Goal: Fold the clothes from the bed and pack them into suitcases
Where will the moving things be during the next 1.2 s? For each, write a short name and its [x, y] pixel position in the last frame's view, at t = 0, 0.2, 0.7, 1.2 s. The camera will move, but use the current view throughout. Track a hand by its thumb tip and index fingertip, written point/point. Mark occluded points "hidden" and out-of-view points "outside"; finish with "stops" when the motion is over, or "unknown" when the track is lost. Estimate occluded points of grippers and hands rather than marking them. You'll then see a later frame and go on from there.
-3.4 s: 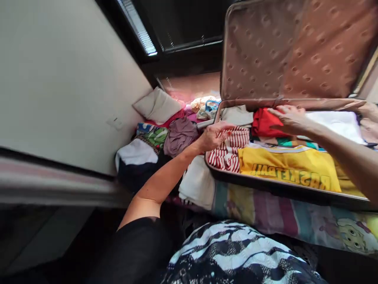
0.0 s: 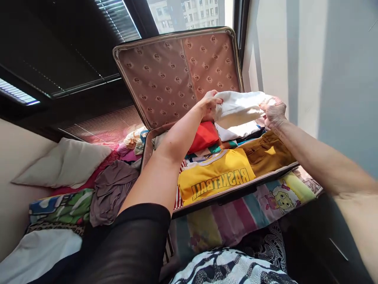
white folded garment: [241, 109] [238, 118] [237, 124] [220, 136]
left hand: [224, 102]/[221, 96] [224, 105]/[219, 101] [239, 137]/[237, 128] [113, 218]/[117, 216]
right hand: [257, 103]/[264, 94] [257, 114]/[261, 109] unknown

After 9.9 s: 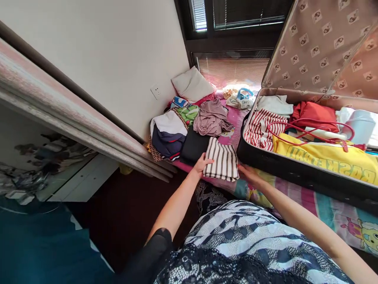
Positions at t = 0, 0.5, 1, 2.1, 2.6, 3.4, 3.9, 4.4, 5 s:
black-and-white striped garment: [221, 160] [267, 130] [276, 128] [267, 129] stops
black folded garment: [194, 146] [194, 146] [194, 146] [194, 146] [198, 147] [189, 157] [299, 101] outside [337, 148]
right hand: [236, 164]/[233, 167] [287, 124]/[272, 116] unknown

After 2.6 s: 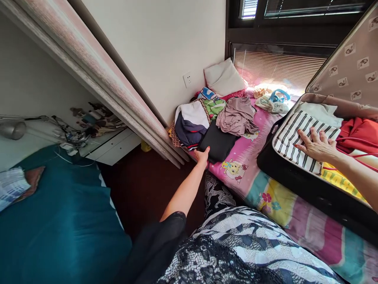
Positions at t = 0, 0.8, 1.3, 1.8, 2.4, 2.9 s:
black folded garment: [217, 143] [210, 151] outside outside outside outside
left hand: [209, 147]/[201, 147] [203, 144]/[204, 140] outside unknown
right hand: [294, 141]/[299, 131] [289, 145]/[297, 130] outside outside outside [370, 217]/[363, 195]

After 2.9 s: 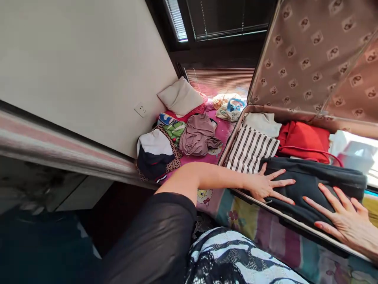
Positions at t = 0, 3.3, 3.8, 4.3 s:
mauve garment: [200, 135] [296, 80] [281, 110] [277, 123]
left hand: [262, 196]/[292, 203] [270, 85]/[269, 87] [256, 117]/[258, 115] [260, 113]/[263, 103]
right hand: [316, 220]/[306, 201] [341, 61]/[344, 66] unknown

